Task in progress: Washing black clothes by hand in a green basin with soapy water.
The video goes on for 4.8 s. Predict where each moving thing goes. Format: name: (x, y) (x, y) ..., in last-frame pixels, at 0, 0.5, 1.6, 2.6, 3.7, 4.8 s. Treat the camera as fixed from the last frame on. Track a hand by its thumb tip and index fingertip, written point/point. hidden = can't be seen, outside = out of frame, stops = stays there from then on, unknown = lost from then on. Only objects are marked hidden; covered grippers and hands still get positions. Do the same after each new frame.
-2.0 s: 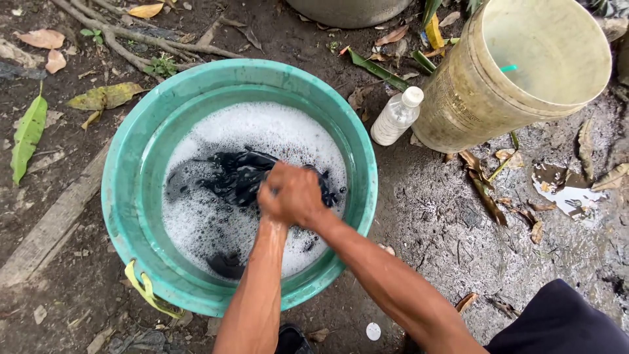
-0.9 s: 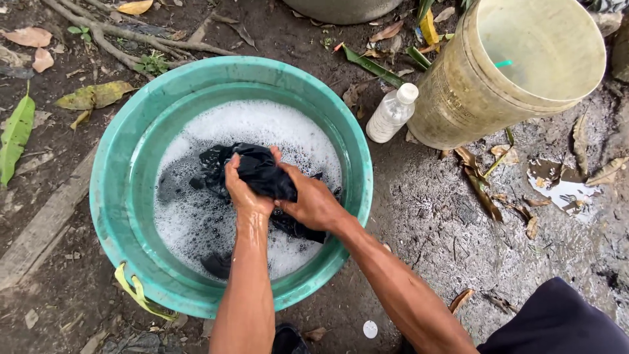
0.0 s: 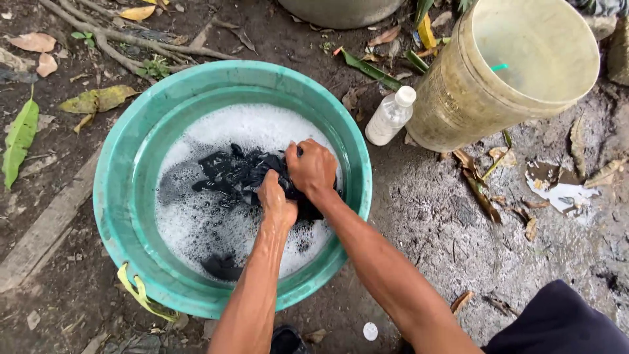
black garment: (263, 177) (271, 174) (282, 175) (292, 210) (308, 213) (309, 220)
left hand: (274, 172)/(279, 170) (233, 158)/(264, 144) (283, 175)/(285, 175) (265, 174)/(267, 175) (270, 178)/(281, 178) (262, 176)/(281, 186)
right hand: (283, 156)/(292, 164) (275, 201)/(286, 168) (290, 148)/(292, 148) (272, 159)/(283, 173) (262, 170)/(269, 176) (254, 176)/(272, 181)

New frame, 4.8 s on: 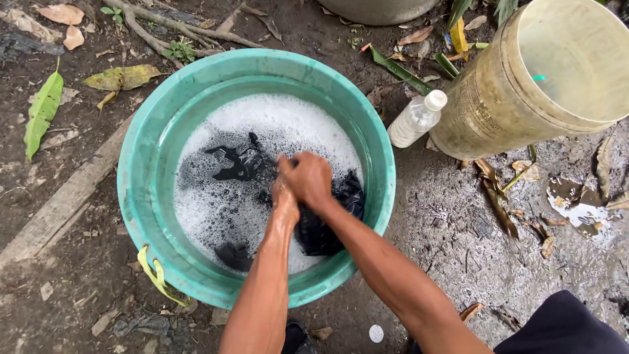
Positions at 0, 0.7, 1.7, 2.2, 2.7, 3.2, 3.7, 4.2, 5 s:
black garment: (324, 216) (322, 202) (324, 196) (307, 210) (324, 193) (315, 206) (310, 179) (292, 141) (265, 150)
left hand: (281, 167)/(298, 179) (254, 164)/(267, 167) (275, 173)/(281, 181) (284, 184)/(258, 186) (254, 157)/(280, 156) (287, 159)/(302, 166) (280, 144)/(264, 140) (288, 100)/(265, 78) (161, 134)/(163, 147)
right hand: (276, 167)/(292, 174) (271, 184)/(289, 194) (280, 175)/(287, 185) (311, 183)/(321, 170) (272, 178)/(284, 168) (288, 152)/(296, 161) (311, 127)/(323, 137) (288, 191)/(305, 104) (329, 156)/(324, 132)

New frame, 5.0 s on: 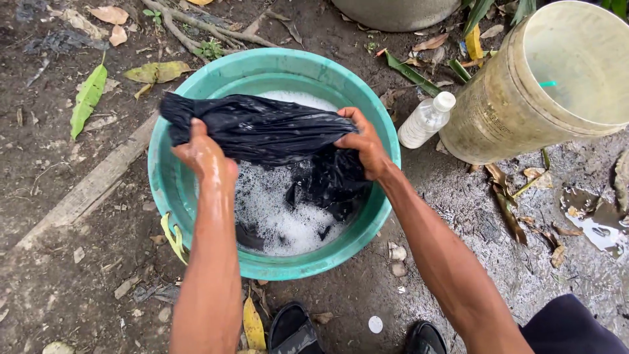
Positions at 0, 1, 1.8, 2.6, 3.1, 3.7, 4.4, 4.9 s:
black garment: (280, 136) (326, 183) (269, 175) (369, 87) (363, 100) (301, 45) (227, 85) (175, 43)
left hand: (190, 119)/(191, 131) (274, 168)/(287, 168) (192, 125)/(197, 124) (295, 125)/(246, 87) (352, 116)/(335, 91) (281, 102)/(262, 76) (258, 108)/(236, 58) (281, 91)/(283, 64)
right hand: (337, 142)/(334, 120) (269, 167)/(278, 155) (312, 213)/(311, 199) (388, 61)/(394, 31) (380, 98)/(395, 53) (356, 14)/outside outside unknown

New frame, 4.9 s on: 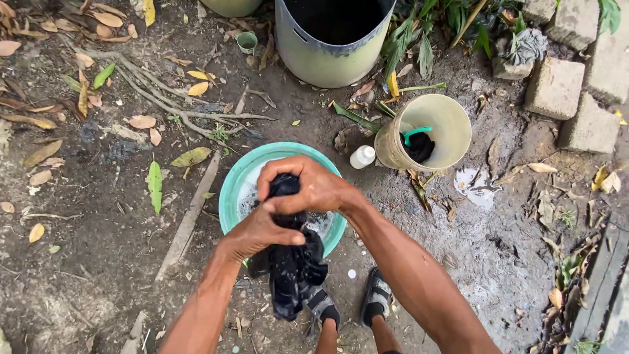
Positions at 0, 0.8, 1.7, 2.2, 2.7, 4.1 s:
black garment: (290, 251) (265, 192) (321, 156) (329, 158) (271, 152) (282, 141)
left hand: (302, 237)/(302, 215) (309, 177)/(306, 176) (338, 161)/(339, 148) (353, 176)/(362, 126) (290, 138)/(292, 139) (331, 146)/(324, 130)
right hand: (269, 219)/(262, 203) (295, 136)/(306, 136) (317, 184)/(313, 150) (339, 213)/(328, 194) (333, 183)/(320, 159) (337, 141)/(334, 142)

